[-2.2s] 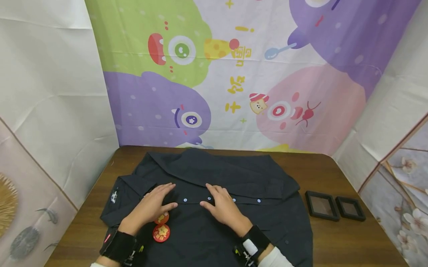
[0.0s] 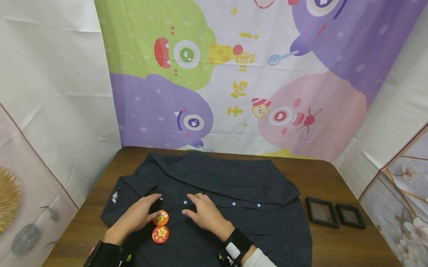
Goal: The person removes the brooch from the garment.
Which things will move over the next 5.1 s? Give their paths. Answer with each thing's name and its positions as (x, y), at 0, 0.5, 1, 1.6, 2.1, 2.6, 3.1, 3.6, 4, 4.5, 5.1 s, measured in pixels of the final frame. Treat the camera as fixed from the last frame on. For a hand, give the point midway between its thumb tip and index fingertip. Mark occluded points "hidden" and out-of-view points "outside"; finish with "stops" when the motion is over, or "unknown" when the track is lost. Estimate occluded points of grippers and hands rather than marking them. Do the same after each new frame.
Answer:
left hand: (162, 200) (161, 200) (159, 201) (154, 204) (155, 208) (155, 211) stops
right hand: (184, 199) (178, 202) (174, 203) (166, 209) (164, 212) (163, 214) (162, 215) stops

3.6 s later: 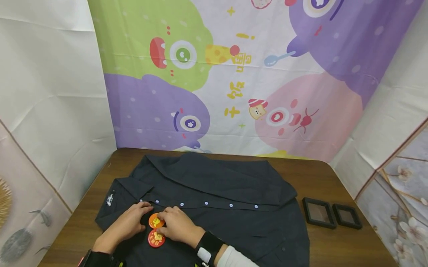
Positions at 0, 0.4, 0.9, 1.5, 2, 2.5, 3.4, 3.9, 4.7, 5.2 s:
round orange brooch: (156, 221) (157, 221) (157, 220) (157, 221) (156, 221) (157, 221) (161, 218) (161, 217) (163, 214) (165, 213)
left hand: (151, 215) (151, 215) (151, 215) (150, 215) (151, 216) (152, 217) (153, 217) (155, 215) (158, 212) (160, 210)
right hand: (158, 220) (156, 219) (157, 219) (156, 219) (156, 219) (156, 219) (160, 217) (161, 215) (162, 213) (164, 211)

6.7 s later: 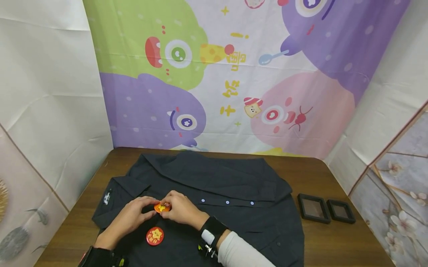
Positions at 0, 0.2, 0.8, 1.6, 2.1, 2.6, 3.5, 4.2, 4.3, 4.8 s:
round orange brooch: (162, 208) (162, 207) (162, 205) (163, 205) (164, 204) (165, 203) (168, 200) stops
left hand: (159, 204) (159, 203) (159, 202) (161, 202) (162, 202) (163, 200) (164, 197) stops
right hand: (161, 205) (162, 206) (162, 204) (165, 204) (166, 203) (167, 201) (169, 198) stops

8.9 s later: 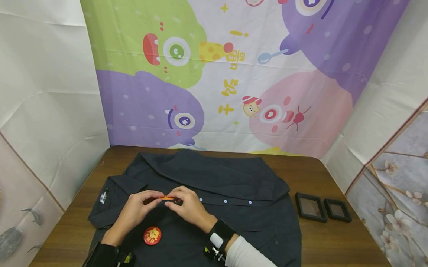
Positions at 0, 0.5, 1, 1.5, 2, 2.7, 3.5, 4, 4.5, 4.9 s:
round orange brooch: (169, 199) (168, 199) (169, 200) (171, 201) (172, 200) (175, 199) (178, 198) (178, 196) (181, 196) (182, 195)
right hand: (167, 197) (166, 197) (166, 198) (167, 199) (169, 200) (172, 200) (175, 197) (175, 196) (178, 196) (179, 195)

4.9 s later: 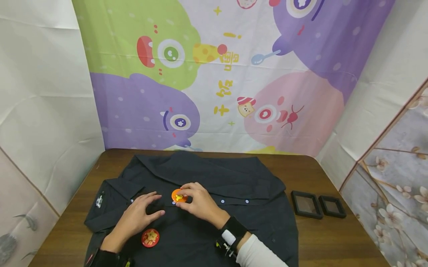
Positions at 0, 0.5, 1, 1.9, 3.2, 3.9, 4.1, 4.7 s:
round orange brooch: (179, 196) (183, 196) (189, 195) (197, 193) (209, 187) (213, 186) (217, 185) (225, 185)
right hand: (176, 196) (181, 196) (185, 196) (193, 193) (204, 188) (208, 186) (211, 186) (219, 186)

